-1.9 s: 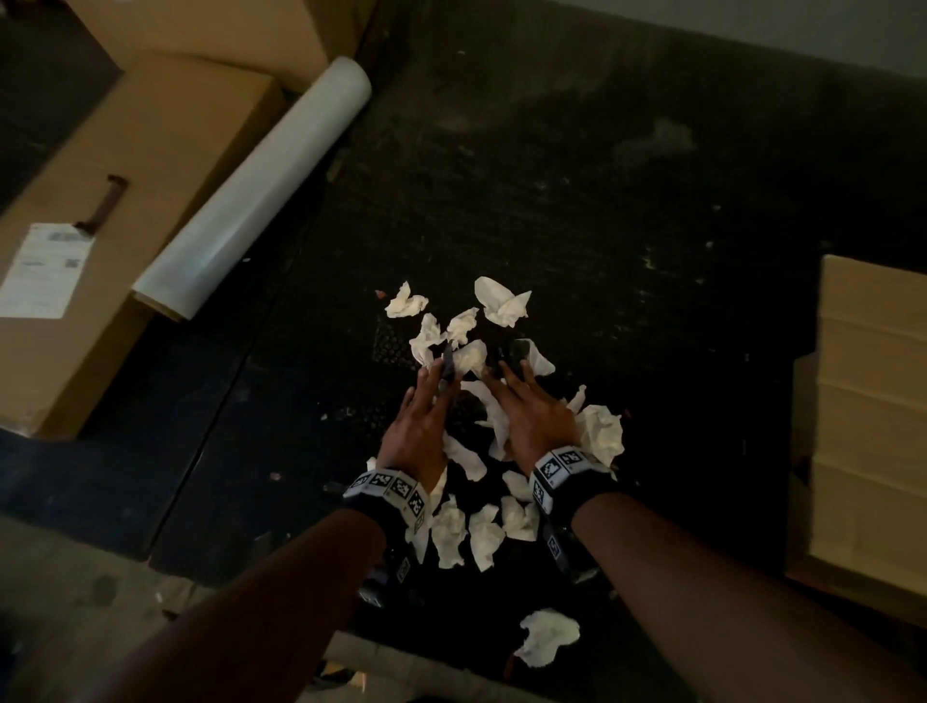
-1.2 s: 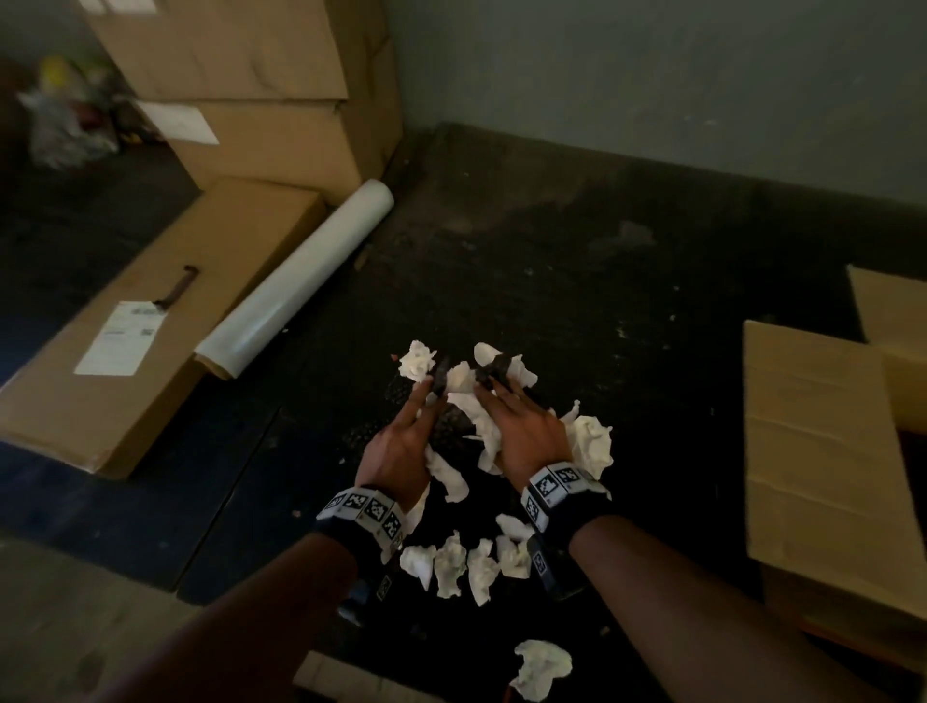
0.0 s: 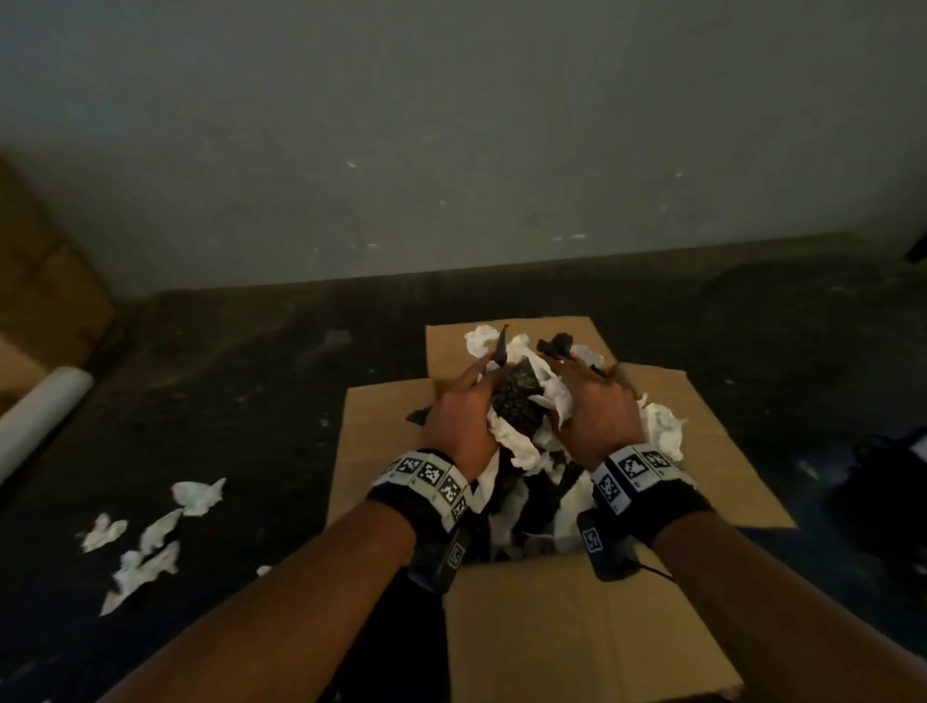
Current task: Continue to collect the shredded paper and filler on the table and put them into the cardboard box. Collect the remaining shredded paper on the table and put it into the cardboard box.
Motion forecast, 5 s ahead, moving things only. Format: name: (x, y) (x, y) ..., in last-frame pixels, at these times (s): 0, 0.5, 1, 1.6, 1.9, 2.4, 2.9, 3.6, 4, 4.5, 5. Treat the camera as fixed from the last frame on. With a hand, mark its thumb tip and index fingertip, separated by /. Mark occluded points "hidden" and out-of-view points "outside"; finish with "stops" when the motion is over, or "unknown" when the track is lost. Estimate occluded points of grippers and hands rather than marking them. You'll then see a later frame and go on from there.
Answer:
bunch of white paper and black filler: (529, 399) (531, 451) (530, 471) (536, 487) (539, 463) (580, 449) (580, 449) hidden hidden hidden hidden
bunch of white paper scraps: (195, 690) (195, 690) (195, 690) (195, 690) (195, 690) (195, 690) (195, 690) (172, 623) (160, 586) (163, 578) (161, 578)
left hand: (517, 401)/(516, 362) (545, 471)/(520, 377) (550, 521)/(539, 417) (522, 507)/(522, 444) (543, 471)/(530, 374) (352, 486)/(342, 411) outside/(92, 675) (131, 690)/(101, 610) (136, 668)/(116, 595) (122, 583)/(120, 517) (104, 560)/(128, 523)
right hand: (552, 404)/(542, 351) (559, 474)/(562, 374) (566, 513)/(539, 421) (563, 504)/(555, 422) (561, 468)/(561, 391) (392, 463)/(384, 402) outside/(197, 661) (150, 702)/(168, 592) (158, 655)/(153, 596) (121, 581)/(143, 494) (158, 537)/(142, 526)

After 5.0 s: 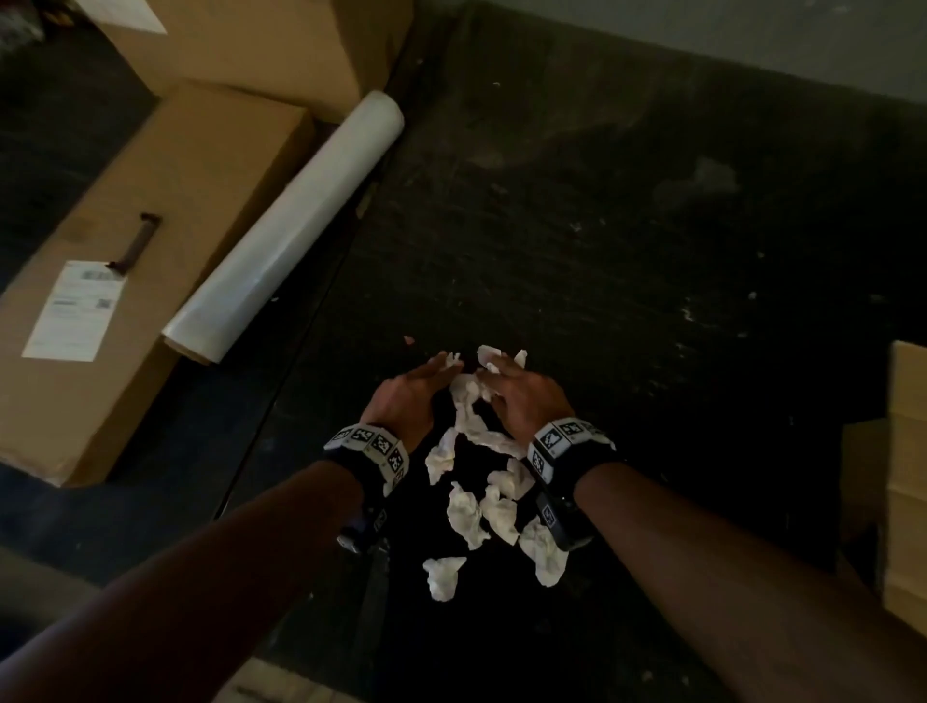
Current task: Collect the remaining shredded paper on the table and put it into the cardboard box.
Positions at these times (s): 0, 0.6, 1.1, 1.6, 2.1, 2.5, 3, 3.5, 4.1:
bunch of white paper scraps: (481, 428) (519, 481) (526, 479) (518, 484) (508, 478) (507, 469) (516, 460) (519, 448) (599, 463)
left hand: (442, 391)/(464, 357) (478, 544)/(492, 488) (446, 578)/(461, 464) (467, 611)/(472, 450) (515, 583)/(483, 437) (508, 580)/(473, 435) (523, 554)/(481, 462) (526, 548)/(473, 446) (578, 559)/(550, 433)
right hand: (496, 391)/(475, 365) (517, 557)/(497, 487) (560, 563)/(566, 469) (548, 590)/(552, 439) (517, 572)/(498, 425) (496, 559)/(473, 426) (497, 497)/(480, 440) (505, 448)/(496, 417) (612, 494)/(604, 458)

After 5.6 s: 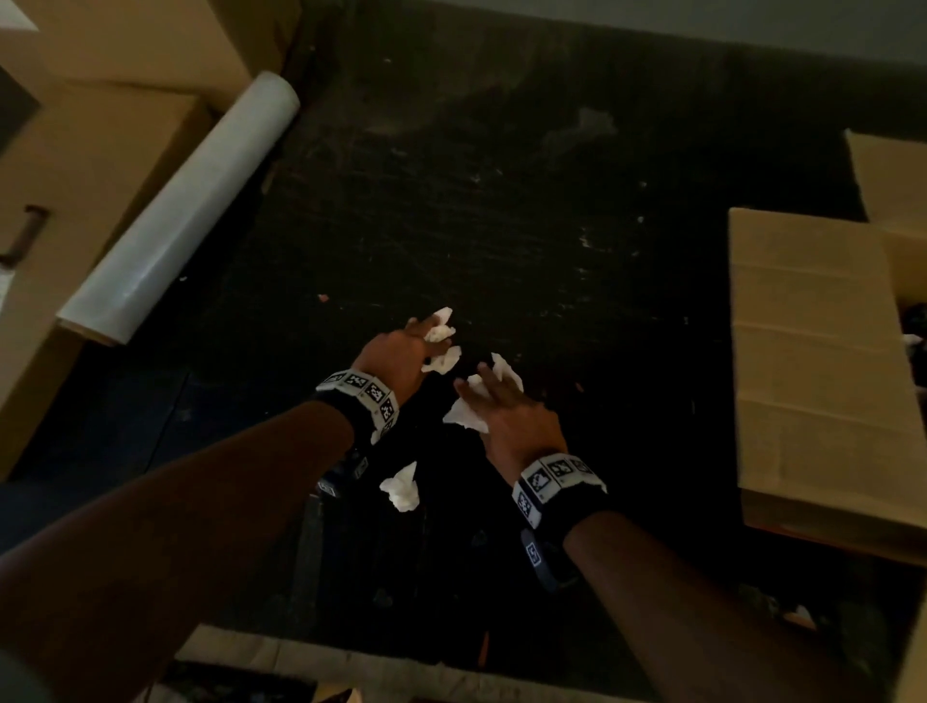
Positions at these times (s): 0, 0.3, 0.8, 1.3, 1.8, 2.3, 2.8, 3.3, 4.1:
bunch of white paper scraps: (482, 394) (473, 400) (481, 426) (482, 440) (481, 441) (476, 437) (470, 434) (457, 478) (451, 461)
small wad of white paper scraps: (440, 342) (439, 350) (415, 456) (417, 492) (417, 490) (410, 440) (402, 442) (387, 553) (374, 453)
left hand: (436, 372)/(454, 339) (447, 367)/(453, 341) (402, 488)/(432, 442) (421, 530)/(437, 475) (399, 530)/(430, 482) (396, 488)/(420, 433) (389, 500)/(416, 437) (363, 606)/(394, 538) (373, 504)/(387, 437)
right hand: (471, 431)/(457, 379) (479, 430)/(456, 394) (488, 460)/(466, 418) (486, 479)/(465, 437) (488, 477)/(468, 438) (488, 473)/(463, 427) (473, 467)/(455, 414) (462, 509)/(444, 462) (457, 491)/(438, 447)

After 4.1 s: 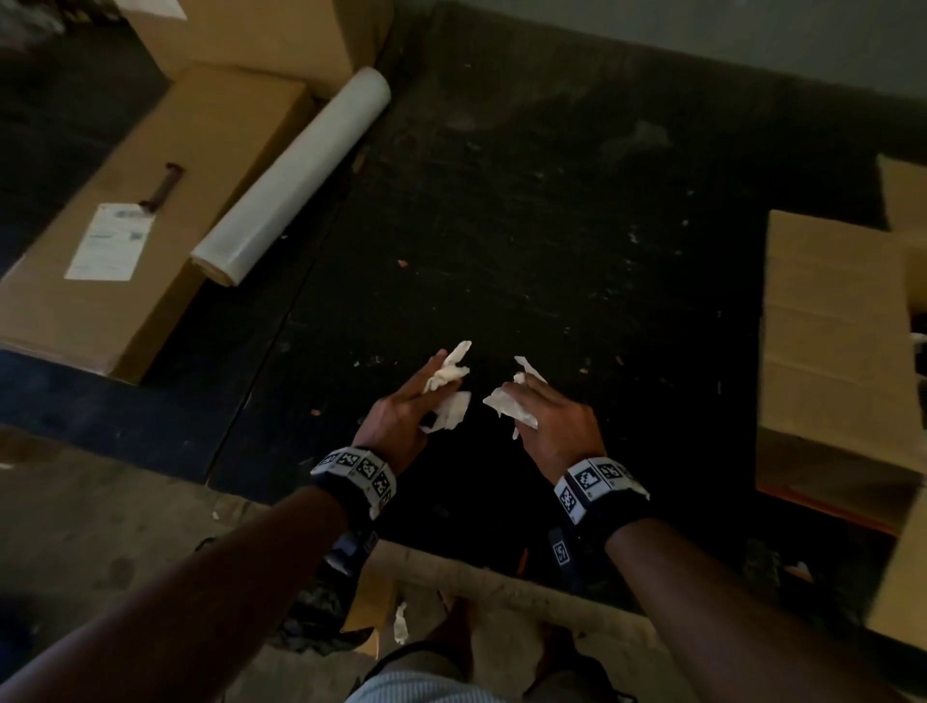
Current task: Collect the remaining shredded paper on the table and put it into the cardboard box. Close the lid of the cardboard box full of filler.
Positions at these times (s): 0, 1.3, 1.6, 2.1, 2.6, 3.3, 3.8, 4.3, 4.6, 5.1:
bunch of white paper scraps: (513, 399) outside outside outside outside hidden hidden hidden hidden hidden
small wad of white paper scraps: (449, 387) outside outside outside outside hidden hidden hidden hidden hidden
brown Glodway cardboard box: (847, 377) (847, 377) (847, 377) (847, 377) (847, 377) (848, 416) (860, 425) (850, 430) (869, 377) (849, 379)
left hand: (442, 430)/(462, 373) outside outside outside outside outside/(913, 280) outside outside outside outside
right hand: (516, 423)/(503, 387) outside outside outside outside outside outside outside outside outside

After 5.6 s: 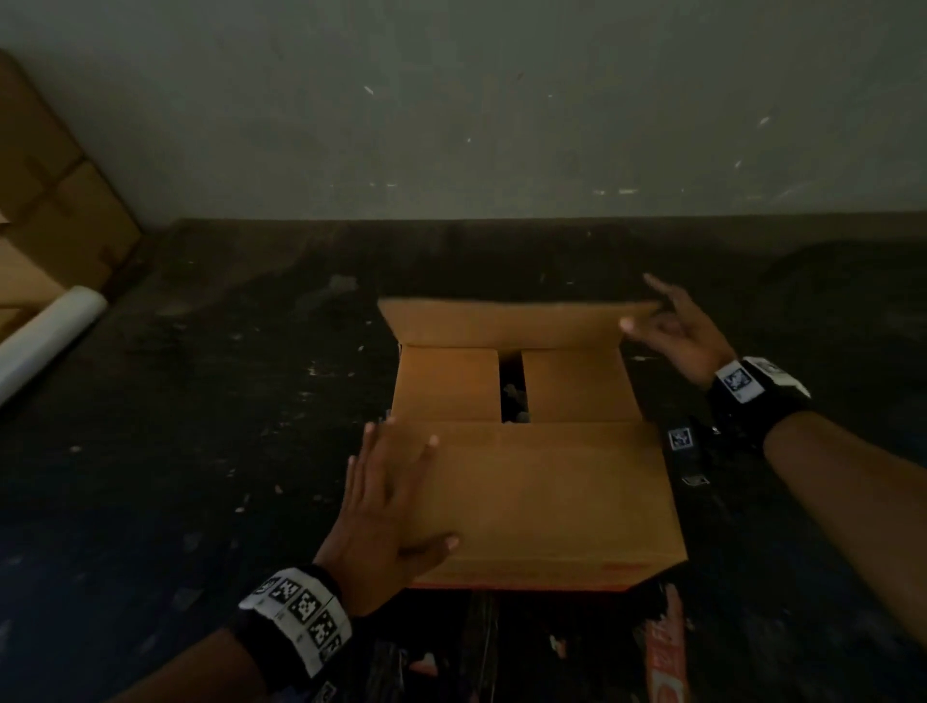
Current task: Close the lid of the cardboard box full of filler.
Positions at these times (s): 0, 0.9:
brown Glodway cardboard box: (521, 442) (439, 518)
left hand: (459, 541)/(425, 434) (352, 547)/(315, 452)
right hand: (616, 323)/(643, 279) (517, 543)/(554, 461)

